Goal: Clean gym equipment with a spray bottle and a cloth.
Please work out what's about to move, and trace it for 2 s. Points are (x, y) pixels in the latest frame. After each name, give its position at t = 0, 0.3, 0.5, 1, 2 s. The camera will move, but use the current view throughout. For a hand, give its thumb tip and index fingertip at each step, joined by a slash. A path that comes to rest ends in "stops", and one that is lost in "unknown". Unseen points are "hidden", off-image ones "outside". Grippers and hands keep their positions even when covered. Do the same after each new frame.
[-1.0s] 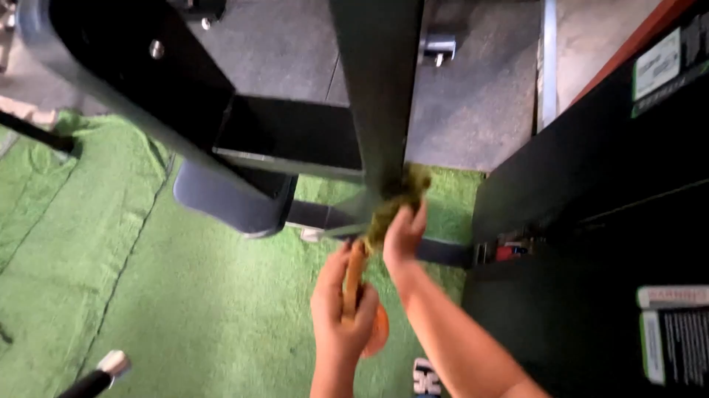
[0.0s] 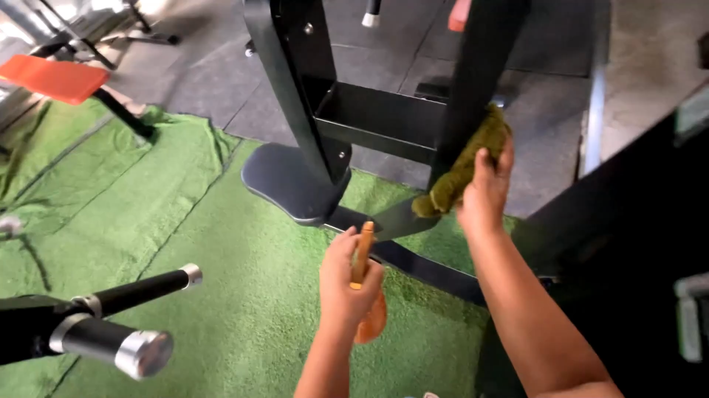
orange spray bottle: (367, 293) (350, 288) (341, 293) (335, 320) (471, 364)
olive green cloth: (465, 166) (470, 134) (486, 50) (423, 203) (699, 257)
left hand: (378, 266)/(362, 238) (363, 255)/(356, 226) (353, 259)/(349, 224) (349, 283)/(351, 252) (497, 334)/(501, 292)
right hand: (480, 155)/(501, 132) (493, 110)/(513, 87) (522, 2)/outside (429, 193)/(437, 179) (693, 298)/(702, 292)

